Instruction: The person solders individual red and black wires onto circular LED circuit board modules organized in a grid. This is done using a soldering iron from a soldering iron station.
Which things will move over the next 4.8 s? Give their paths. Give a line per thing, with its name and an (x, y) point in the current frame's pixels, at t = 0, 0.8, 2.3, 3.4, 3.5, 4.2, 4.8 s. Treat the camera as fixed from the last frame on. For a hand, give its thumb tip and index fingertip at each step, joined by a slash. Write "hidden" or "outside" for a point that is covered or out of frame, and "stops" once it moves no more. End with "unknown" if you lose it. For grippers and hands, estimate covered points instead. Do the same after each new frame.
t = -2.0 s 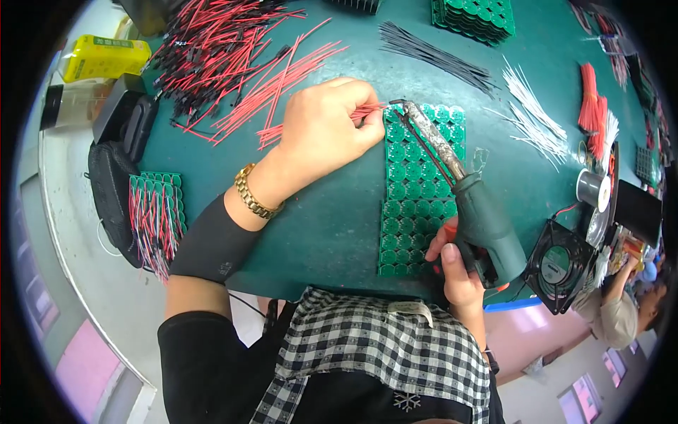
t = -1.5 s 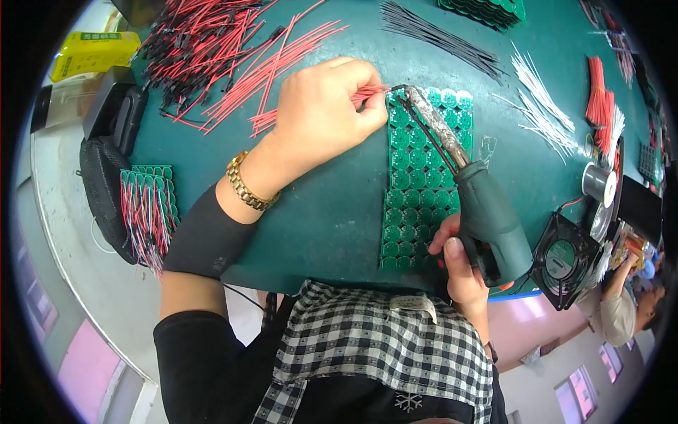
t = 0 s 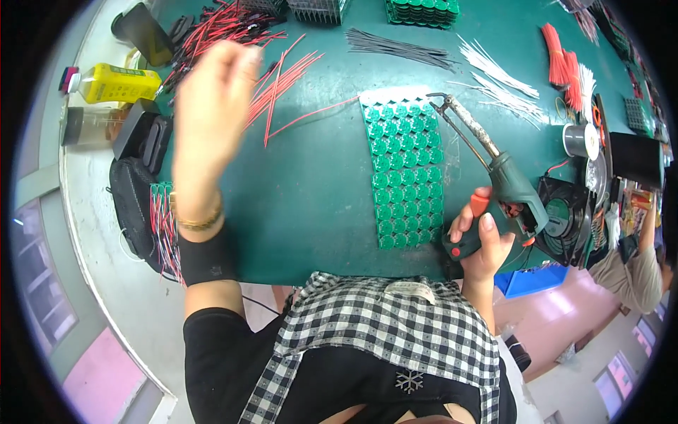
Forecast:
green soldering gun: (509, 187) (469, 199) (457, 206) (465, 217) (464, 219) (462, 219) (457, 219)
small bunch of red wires: hidden (337, 119) (341, 119) (337, 131) (341, 132) stops
left hand: (257, 53)/(249, 64) (353, 120)/(346, 116) (351, 124)/(346, 114) (349, 135)/(347, 128) (352, 138)/(350, 132) (358, 137)/(356, 131) (358, 137)/(356, 129)
right hand: (485, 214)/(480, 188) (435, 234)/(441, 202) (421, 237)/(426, 220) (427, 251)/(436, 215) (429, 254)/(436, 218) (426, 251)/(434, 222) (421, 248)/(429, 236)

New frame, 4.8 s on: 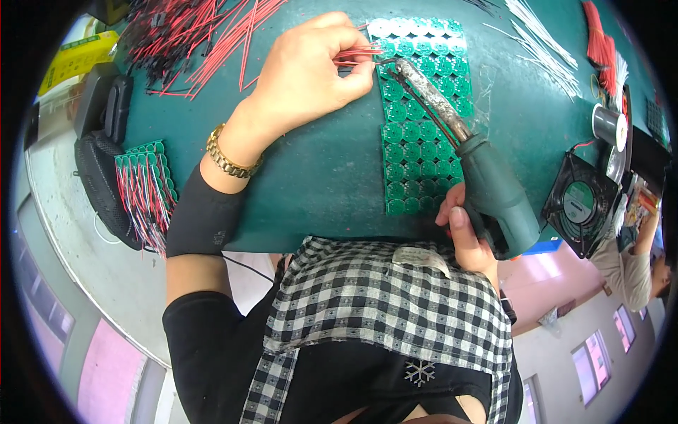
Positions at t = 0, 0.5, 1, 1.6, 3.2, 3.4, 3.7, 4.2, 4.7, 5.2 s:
green soldering gun: (489, 178) (520, 173) (512, 171) (491, 176) (490, 185) (483, 177) (483, 181) (510, 172) (515, 172) (487, 187)
small bunch of red wires: (350, 56) (346, 48) (324, 40) (329, 73) (342, 82) (343, 81) (343, 81) (343, 80) (347, 75) (337, 98)
left hand: (366, 62)/(363, 52) (363, 56)/(360, 48) (340, 45)/(342, 31) (344, 74)/(343, 65) (355, 82)/(353, 78) (355, 81)/(353, 77) (356, 82)/(354, 78) (355, 83)/(355, 77) (361, 80)/(359, 73) (351, 91)/(355, 74)
right hand: (444, 211)/(452, 196) (480, 211)/(484, 172) (477, 207)/(478, 171) (451, 210)/(456, 189) (447, 214)/(447, 208) (442, 210)/(445, 190) (439, 212)/(444, 195) (473, 204)/(474, 171) (476, 200)/(478, 168) (451, 214)/(456, 188)

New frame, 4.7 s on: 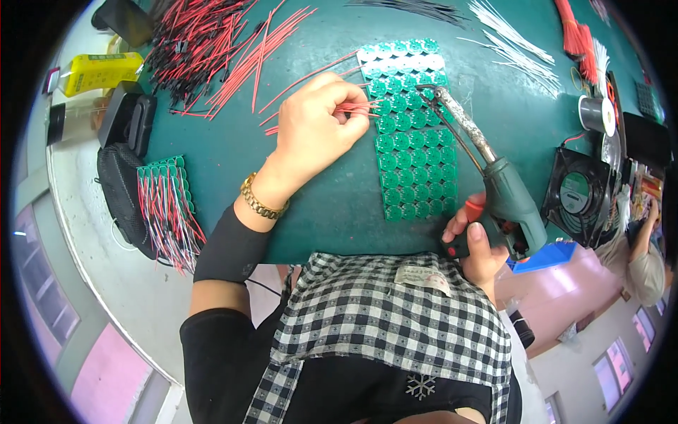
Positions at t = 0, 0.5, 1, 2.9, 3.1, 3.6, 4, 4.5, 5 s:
green soldering gun: (509, 195) (482, 211) (471, 219) (474, 220) (469, 222) (467, 224) (464, 223) (474, 230) (467, 231)
small bunch of red wires: (347, 108) (339, 132) (345, 135) (333, 146) (339, 146) (339, 149) (337, 152) (337, 147) (335, 157)
left hand: (361, 112)/(359, 106) (351, 125)/(354, 109) (356, 135)/(354, 131) (349, 145)/(348, 139) (353, 146)/(350, 143) (354, 148)/(346, 147) (352, 151)/(345, 150) (352, 145)/(345, 145) (352, 161)/(344, 158)
right hand: (470, 224)/(474, 193) (447, 237)/(452, 212) (436, 243)/(438, 239) (440, 249)/(443, 224) (436, 250)/(437, 241) (433, 250)/(433, 239) (429, 251)/(431, 244) (440, 257)/(446, 225) (433, 260)/(438, 229)

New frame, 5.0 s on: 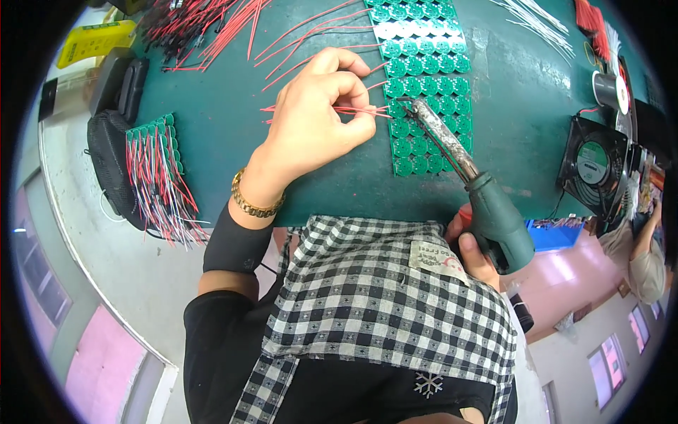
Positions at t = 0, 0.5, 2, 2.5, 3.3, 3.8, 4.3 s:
green soldering gun: (496, 210) (489, 207) (490, 256) (481, 241) (486, 255) (492, 244) (495, 254)
small bunch of red wires: (344, 109) (340, 109) (349, 147) (347, 146) (345, 144) (355, 128) (361, 146)
left hand: (366, 114)/(355, 110) (360, 114)/(346, 108) (373, 141)/(364, 140) (375, 141)/(367, 141) (373, 140)/(364, 139) (372, 138)/(365, 129) (380, 149)/(369, 147)
right hand: (455, 240)/(462, 203) (450, 233)/(452, 218) (450, 269)/(452, 252) (435, 254)/(448, 233) (437, 271)/(452, 239) (447, 259)/(449, 246) (459, 270)/(454, 255)

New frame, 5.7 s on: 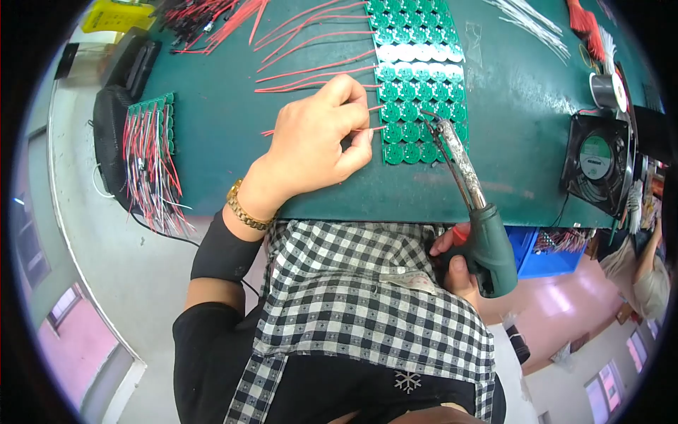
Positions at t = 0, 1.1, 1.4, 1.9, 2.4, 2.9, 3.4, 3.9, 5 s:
green soldering gun: (489, 240) (500, 251) (499, 247) (479, 243) (470, 242) (484, 246) (500, 250) (557, 228) (575, 174)
single red wire: hidden outside (308, 80) (350, 130) (350, 134) (350, 131) (318, 159) stops
left hand: (366, 135)/(353, 132) outside (335, 77)/(331, 73) (376, 129)/(366, 130) (373, 133)/(362, 134) (367, 129)/(359, 131) (294, 51)/(288, 49) outside outside
right hand: (454, 260)/(455, 224) (460, 278)/(470, 237) (462, 266)/(466, 233) (442, 264)/(441, 257) (437, 259)/(434, 251) (450, 266)/(449, 231) (464, 271)/(469, 229) (517, 267)/(513, 214) (547, 201)/(544, 169)

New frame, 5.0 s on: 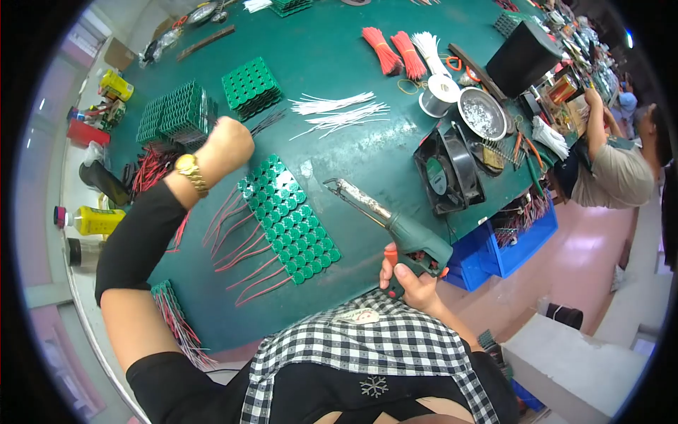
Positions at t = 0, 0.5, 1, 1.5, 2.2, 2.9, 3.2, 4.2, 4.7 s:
green soldering gun: (413, 235) (393, 234) (335, 210) (317, 219) (349, 182) (309, 17) outside (373, 178) (355, 230)
small bunch of black wires: (252, 130) (245, 180) (244, 194) (243, 193) (246, 165) (255, 153) (270, 153) (214, 167) (242, 209)
left hand: (237, 150)/(230, 152) (252, 187)/(247, 186) (247, 200)/(245, 198) (246, 199)/(245, 199) (248, 169)/(244, 173) (265, 157)/(260, 159) (282, 151)/(278, 154) (216, 181)/(214, 173) (246, 218)/(243, 214)
right hand: (394, 269)/(387, 249) (376, 267)/(373, 246) (321, 245)/(322, 226) (305, 254)/(306, 245) (323, 226)/(329, 195) (285, 71)/(291, 52) outside (361, 216)/(355, 204) (342, 269)/(339, 242)

